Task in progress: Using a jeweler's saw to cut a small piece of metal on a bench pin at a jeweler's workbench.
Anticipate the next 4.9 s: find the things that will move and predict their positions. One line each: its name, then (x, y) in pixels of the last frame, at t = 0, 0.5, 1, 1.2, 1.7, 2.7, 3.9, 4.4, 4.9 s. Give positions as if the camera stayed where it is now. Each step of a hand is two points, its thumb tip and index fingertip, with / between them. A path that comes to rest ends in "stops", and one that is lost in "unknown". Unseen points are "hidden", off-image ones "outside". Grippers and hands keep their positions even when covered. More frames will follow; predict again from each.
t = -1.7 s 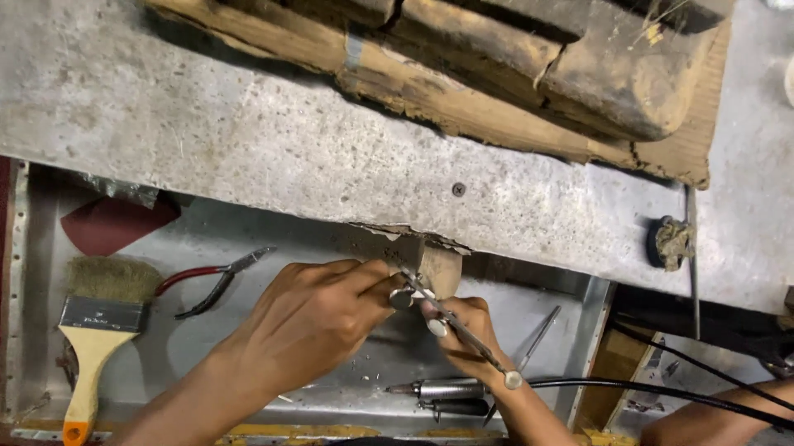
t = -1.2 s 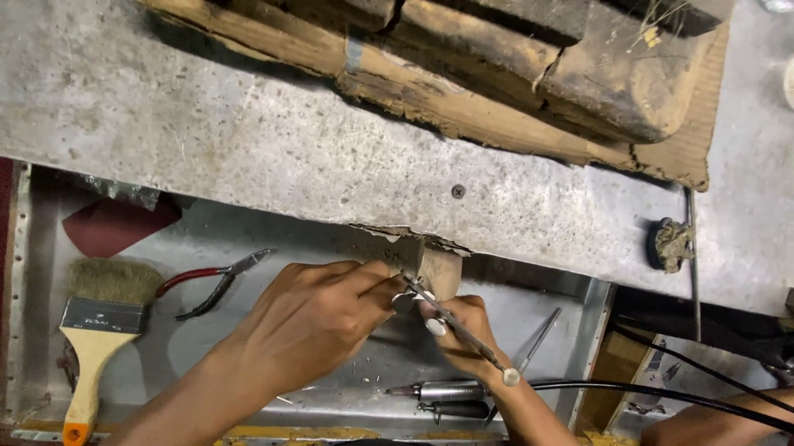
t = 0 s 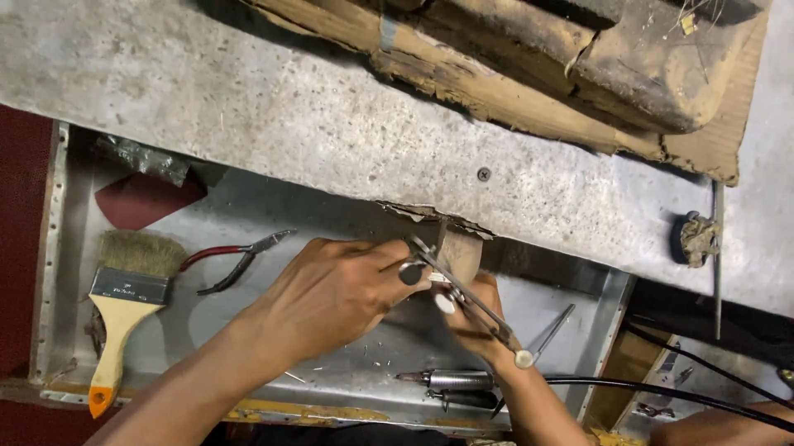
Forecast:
jeweler's saw: (466, 299) (466, 316) (471, 319) (456, 310) (448, 315) (464, 327) (445, 318) (452, 318) (454, 327)
left hand: (395, 287)/(409, 284) (395, 293)/(399, 290) (396, 288)/(398, 288) (367, 277)/(411, 277) (382, 279)/(414, 278) (388, 285)/(407, 285) (397, 284)/(429, 278) (402, 288)/(403, 291) (378, 279)/(407, 289)

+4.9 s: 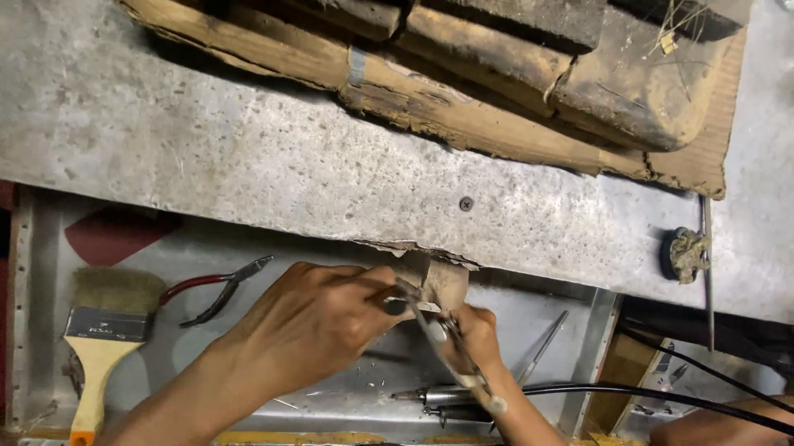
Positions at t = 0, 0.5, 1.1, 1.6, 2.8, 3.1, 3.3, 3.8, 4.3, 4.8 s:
jeweler's saw: (447, 343) (448, 348) (429, 349) (423, 351) (449, 343) (446, 341) (428, 336) (415, 333) (400, 333) (403, 323)
left hand: (363, 306)/(393, 317) (373, 310)/(390, 313) (373, 323)/(403, 311) (373, 318)/(411, 306) (371, 302)/(374, 321) (380, 315)/(344, 333) (360, 321)/(393, 317) (359, 315)/(410, 300) (374, 309)/(397, 304) (374, 313)/(397, 306)
right hand: (437, 313)/(447, 329) (440, 319)/(443, 329) (438, 317)/(448, 332) (433, 311)/(449, 327) (435, 318)/(443, 329) (434, 320)/(450, 335) (430, 313)/(435, 327) (415, 305)/(439, 322) (422, 304)/(444, 323) (428, 307)/(436, 319)

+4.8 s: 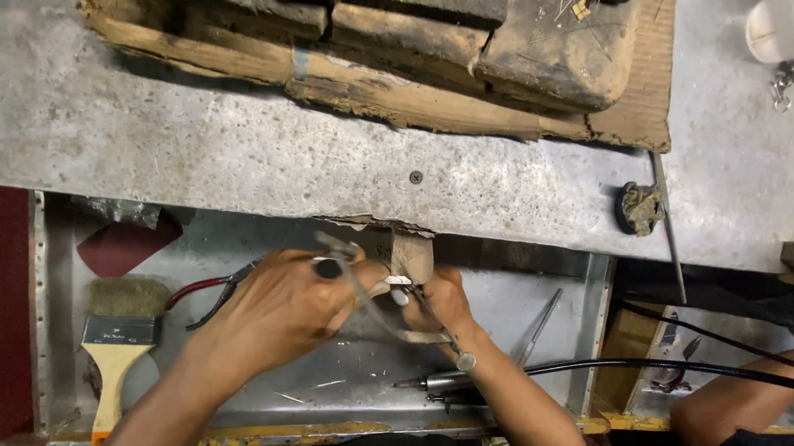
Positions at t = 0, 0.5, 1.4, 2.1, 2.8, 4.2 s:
jeweler's saw: (395, 310) (404, 306) (410, 291) (433, 312) (661, 294) (539, 385)
small flat metal strip: (398, 280) (400, 279) (392, 280) (372, 310) (346, 322) (306, 387)
left hand: (353, 293)/(373, 285) (340, 296)/(371, 283) (372, 292)/(374, 284) (354, 326)/(370, 303) (337, 336)/(343, 316) (296, 406)/(307, 383)
right hand: (417, 293)/(426, 303) (413, 288)/(427, 304) (406, 296)/(411, 306) (418, 323)/(432, 334) (610, 305)/(564, 293) (488, 401)/(486, 374)

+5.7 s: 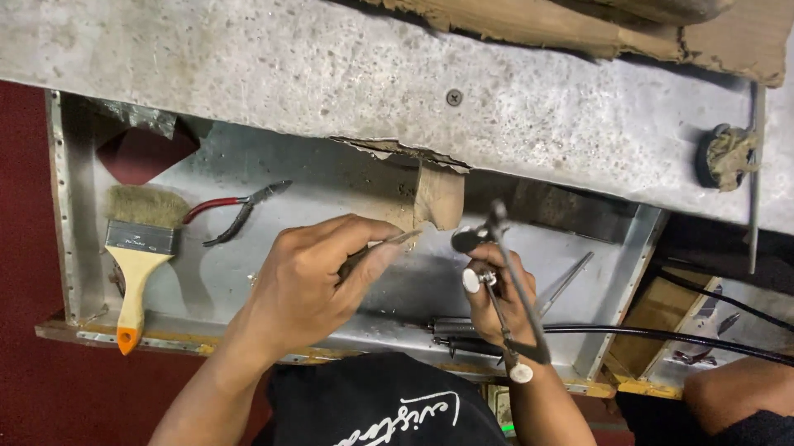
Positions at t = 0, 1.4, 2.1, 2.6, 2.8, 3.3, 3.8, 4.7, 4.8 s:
jeweler's saw: (509, 291) (470, 245) (478, 245) (476, 251) (475, 247) (461, 261) (461, 268) (459, 264) (460, 253)
small flat metal strip: (404, 237) (421, 223) (417, 223) stops
left hand: (393, 240)/(402, 239) (410, 235)/(431, 250) (413, 232)/(433, 254) (408, 230)/(425, 248) (406, 227)/(424, 247) (410, 227)/(426, 246) stops
right hand: (474, 273)/(469, 253) (426, 240)/(440, 255) (438, 233)/(444, 256) (439, 244)/(441, 263) (439, 235)/(443, 253) (436, 245)/(439, 250) (435, 253)/(434, 258) (436, 249)/(434, 257) (435, 237)/(436, 251)

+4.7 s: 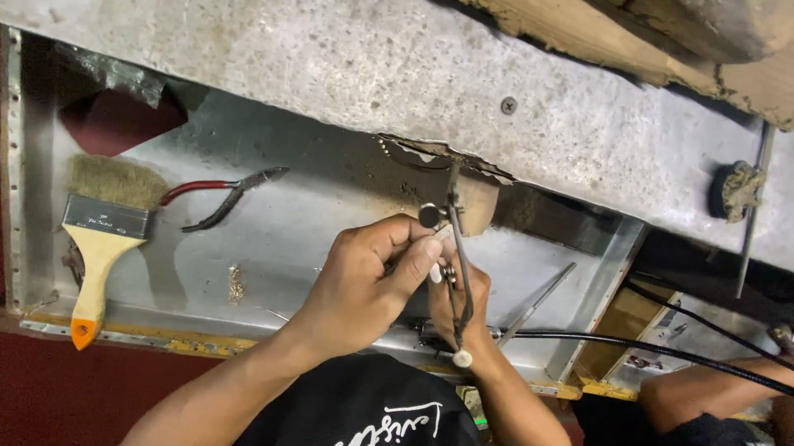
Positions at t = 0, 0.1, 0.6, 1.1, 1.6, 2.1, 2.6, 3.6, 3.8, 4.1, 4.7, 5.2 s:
jeweler's saw: (458, 270) (458, 259) (466, 249) (448, 252) (447, 254) (454, 264) (456, 257) (462, 263) (464, 249) (461, 255) (456, 250) (470, 271)
left hand: (434, 232)/(445, 259) (436, 232)/(447, 259) (432, 229)/(442, 258) (433, 231)/(438, 262) (430, 238)/(434, 267) (416, 243)/(424, 237) (415, 248)/(441, 239) (416, 240)/(423, 245) (399, 237)/(425, 236) (400, 242)/(422, 236) (406, 242)/(427, 235) (428, 247)/(416, 258)
right hand: (436, 253)/(432, 261) (434, 241)/(433, 255) (434, 235)/(437, 247) (430, 236)/(435, 250) (429, 237)/(434, 260) (435, 256)/(440, 277) (436, 249)/(435, 267) (443, 256)/(444, 266) (451, 239)/(435, 245) (444, 248)/(439, 257) (440, 239)/(438, 244) (442, 247)/(444, 263)

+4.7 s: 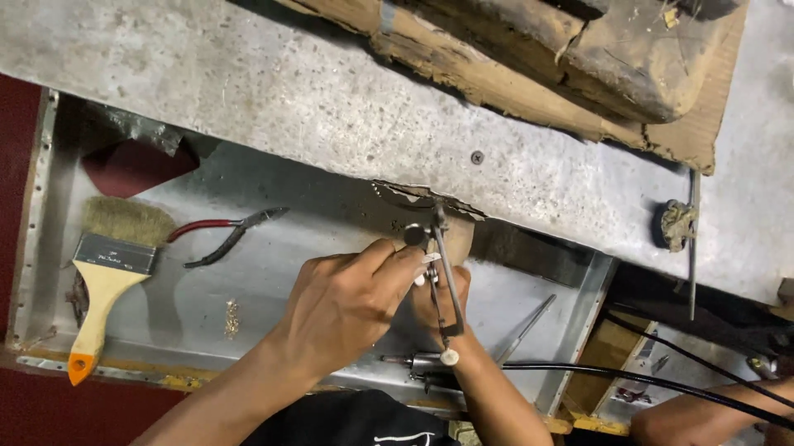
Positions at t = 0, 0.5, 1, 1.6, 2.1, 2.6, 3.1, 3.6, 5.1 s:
jeweler's saw: (444, 280) (457, 297) (458, 294) (445, 294) (444, 282) (449, 283) (451, 284) (456, 283) (455, 290)
left hand: (398, 263)/(416, 257) (417, 268)/(406, 278) (399, 269)/(410, 273) (401, 260)/(395, 275) (420, 270)/(406, 264) (420, 271)/(412, 265) (411, 266)/(409, 272) (405, 261)/(410, 267) (410, 262)/(400, 271)
right hand: (429, 269)/(427, 274) (431, 275)/(433, 290) (432, 276)/(445, 299) (415, 283)/(430, 310) (420, 274)/(424, 303) (421, 275)/(426, 303) (421, 274)/(427, 303) (428, 265)/(427, 282) (428, 272)/(440, 303)

